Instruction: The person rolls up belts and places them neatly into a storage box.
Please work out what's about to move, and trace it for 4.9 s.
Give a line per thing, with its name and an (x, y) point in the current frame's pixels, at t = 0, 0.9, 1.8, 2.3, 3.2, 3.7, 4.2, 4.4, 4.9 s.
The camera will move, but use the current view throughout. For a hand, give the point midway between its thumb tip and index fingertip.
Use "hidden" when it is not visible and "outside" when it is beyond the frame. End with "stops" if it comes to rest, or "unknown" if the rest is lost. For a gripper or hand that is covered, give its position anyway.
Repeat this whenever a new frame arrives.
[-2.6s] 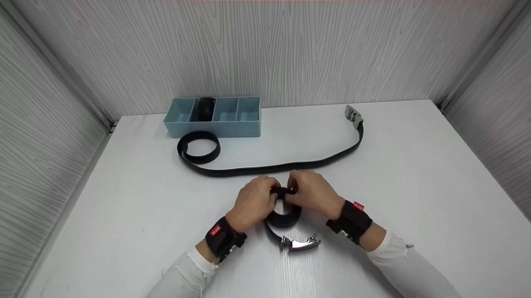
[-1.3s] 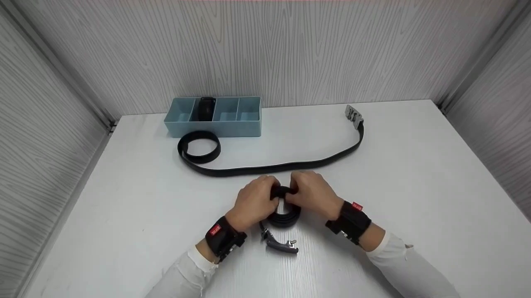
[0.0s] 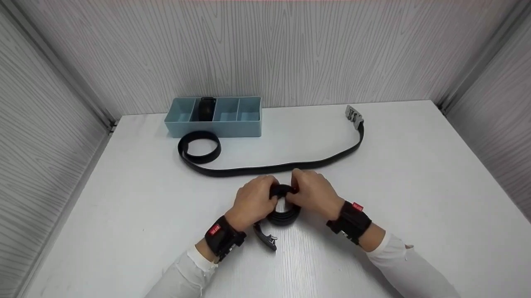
black belt with dark metal buckle: (282, 217) (281, 216) (276, 200) (281, 190) (279, 183) (280, 179) (264, 153) (244, 128) (227, 96)
left hand: (274, 188) (272, 190) (269, 178) (278, 169) (270, 157) (276, 163) (258, 139) (238, 113) (221, 82)
right hand: (288, 188) (287, 190) (280, 176) (273, 169) (280, 163) (280, 160) (285, 149) (284, 151) (282, 155)

